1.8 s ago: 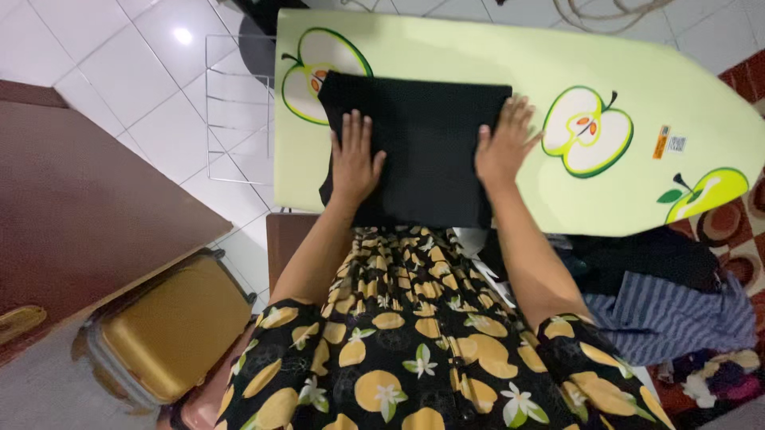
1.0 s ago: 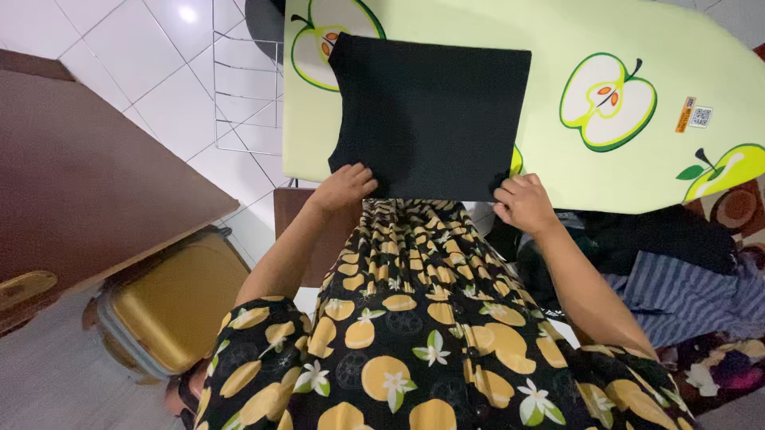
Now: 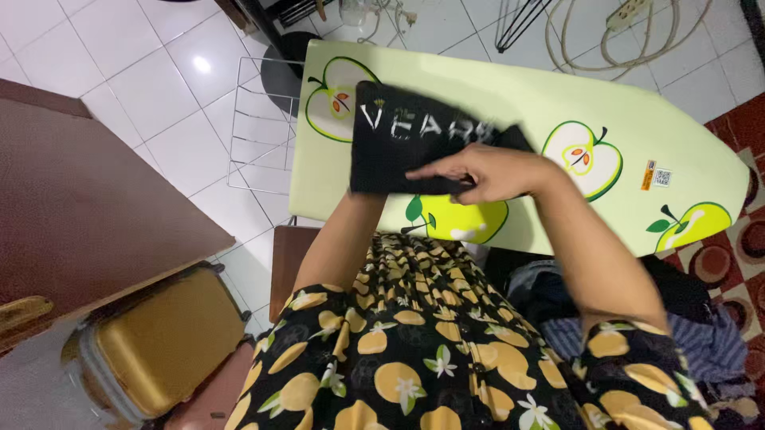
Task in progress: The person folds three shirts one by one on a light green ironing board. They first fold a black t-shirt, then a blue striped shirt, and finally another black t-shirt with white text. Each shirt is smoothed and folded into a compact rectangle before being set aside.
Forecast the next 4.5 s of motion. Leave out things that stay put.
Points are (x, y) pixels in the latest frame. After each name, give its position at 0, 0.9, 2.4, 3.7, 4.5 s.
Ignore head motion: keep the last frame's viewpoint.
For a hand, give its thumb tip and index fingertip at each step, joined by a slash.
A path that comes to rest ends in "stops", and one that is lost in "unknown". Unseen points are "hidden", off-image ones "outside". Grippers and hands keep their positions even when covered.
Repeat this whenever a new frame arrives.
black t-shirt with VEARST lettering: (430, 139) (423, 127) (420, 136) (286, 390) (278, 372)
left hand: (379, 98)/(414, 96) (392, 198)/(374, 200) (381, 195)/(357, 187) (311, 427)/outside (326, 412)/(320, 411)
right hand: (462, 200)/(411, 171) (488, 168)/(503, 171) (475, 173)/(495, 145) (318, 350)/(320, 340) (347, 329)/(333, 312)

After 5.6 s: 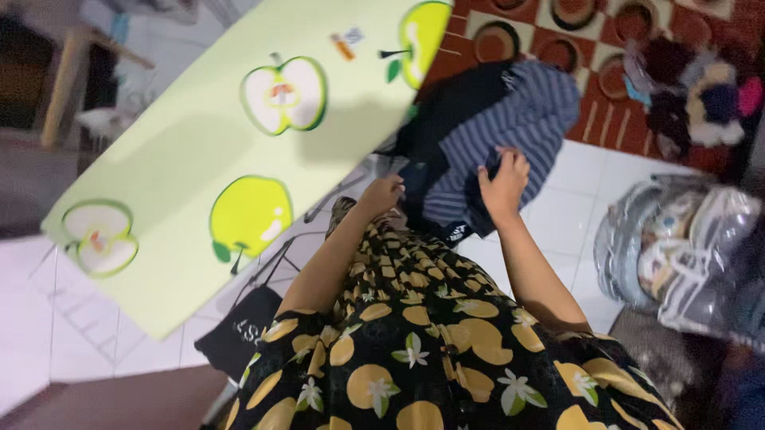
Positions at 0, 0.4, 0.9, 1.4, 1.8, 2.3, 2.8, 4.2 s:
blue striped shirt: (508, 137) (505, 167) (558, 206) (564, 103) (332, 69) (345, 97) (351, 92) (331, 70)
left hand: (401, 188)/(400, 182) (441, 200)/(443, 191) (478, 153)/(494, 106) (397, 80)/(400, 51) (245, 129)/(242, 87) (275, 208)/(266, 180) (264, 191)/(262, 181) (183, 111)/(153, 94)
right hand: (482, 170)/(499, 152) (524, 162)/(529, 166) (628, 196)/(611, 201) (663, 61)/(642, 60) (472, 128)/(465, 110) (373, 191)/(374, 162) (376, 184)/(378, 178) (345, 186)/(325, 178)

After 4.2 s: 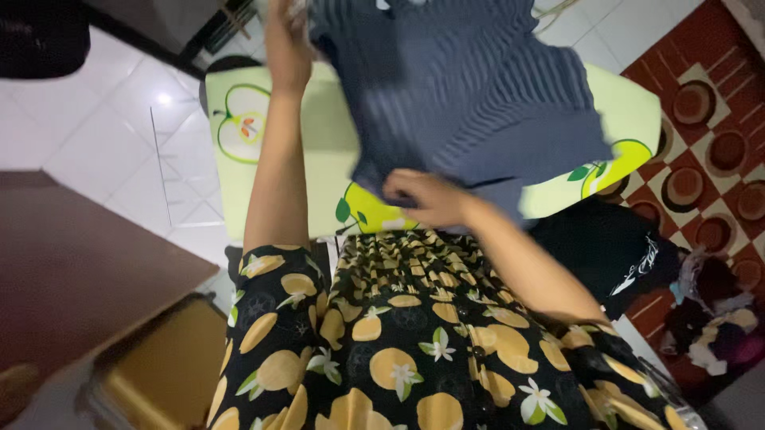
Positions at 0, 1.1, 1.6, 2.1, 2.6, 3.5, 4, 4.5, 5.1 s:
blue striped shirt: (460, 102) (438, 117) (451, 120) (438, 83) (402, 90) (415, 113) (431, 121) (409, 115) (410, 125)
left hand: (293, 24)/outside (341, 168)/(334, 160) (331, 172)/(329, 171) (284, 74)/(279, 64) (257, 131)/(240, 130) (317, 182)/(317, 186) (237, 203)/(249, 170) (237, 38)/(237, 18) (303, 192)/(297, 202)
right hand: (401, 215)/(389, 195) (569, 150)/(582, 139) (605, 145)/(611, 145) (683, 4)/outside (592, 128)/(598, 118) (534, 158)/(543, 166) (707, 103)/(686, 80) (601, 9)/(599, 2) (523, 184)/(533, 185)

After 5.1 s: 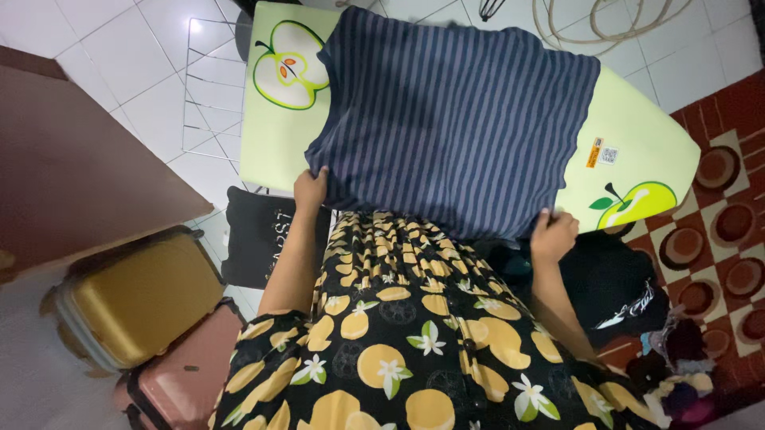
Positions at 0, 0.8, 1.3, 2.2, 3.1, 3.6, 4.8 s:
blue striped shirt: (448, 125) (451, 126) (527, 11) (453, 115) (465, 120) (469, 120) (434, 126)
left hand: (322, 167)/(313, 176) (318, 177)/(325, 181) outside (331, 155)/(325, 160) (339, 151)/(328, 159) (331, 169)/(324, 170) (427, 86)/(421, 47)
right hand: (546, 210)/(556, 213) (538, 235)/(539, 229) outside (546, 185)/(571, 184) (563, 184)/(575, 198) (564, 204)/(581, 214) (448, 105)/(464, 76)

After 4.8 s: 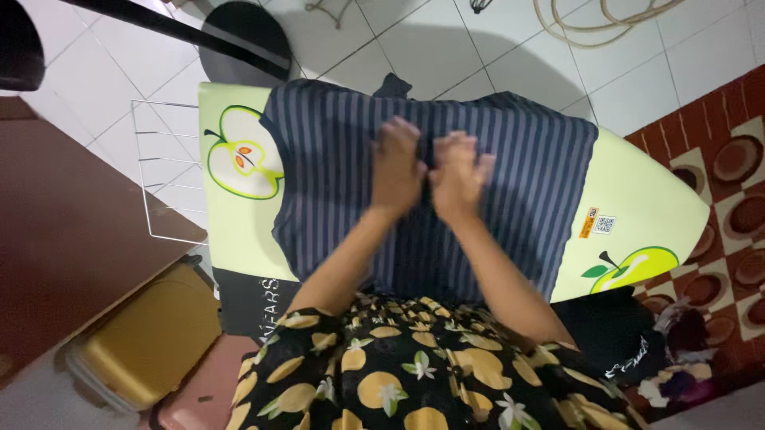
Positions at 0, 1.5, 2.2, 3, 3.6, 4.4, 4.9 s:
blue striped shirt: (428, 197) (479, 201) (451, 192) (455, 163) (452, 174) (449, 188) (455, 172)
left hand: (418, 160)/(409, 124) (390, 260)/(393, 230) (346, 274)/(363, 262) (321, 204)/(315, 195) (318, 205)/(314, 206) (352, 252)/(340, 253) (371, 199)/(350, 182)
right hand: (442, 169)/(457, 139) (546, 266)/(568, 243) (546, 283)/(542, 269) (591, 200)/(596, 200) (583, 218)/(600, 210) (506, 236)/(511, 236) (442, 204)/(449, 192)

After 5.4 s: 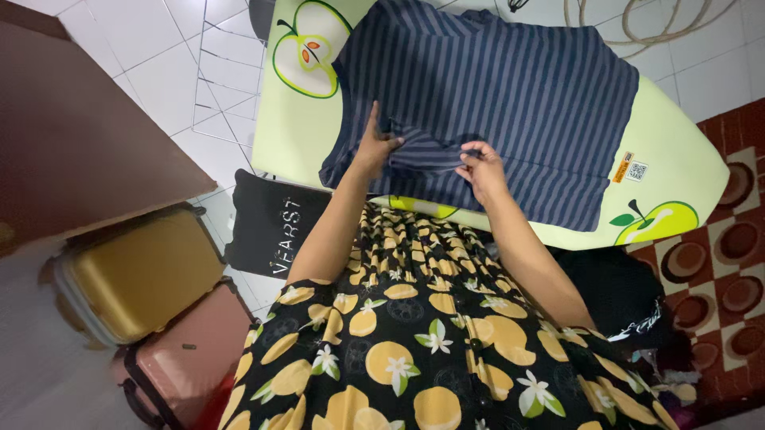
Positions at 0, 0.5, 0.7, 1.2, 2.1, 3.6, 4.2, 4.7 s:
blue striped shirt: (482, 117) (487, 111) (487, 108) (495, 107) (514, 111) (494, 119) (486, 137) (495, 141)
left hand: (401, 143)/(376, 102) (390, 111)/(382, 94) (380, 116)/(372, 97) (374, 158)/(371, 127) (457, 148)/(462, 114) (372, 33)/(365, 2) (381, 108)/(379, 97) (439, 110)/(444, 98)
right hand: (461, 155)/(464, 146) (456, 160)/(459, 145) (456, 165)/(462, 143) (521, 191)/(538, 164) (508, 148)/(522, 122) (668, 92)/(672, 82) (624, 145)/(616, 136) (640, 136)/(644, 127)

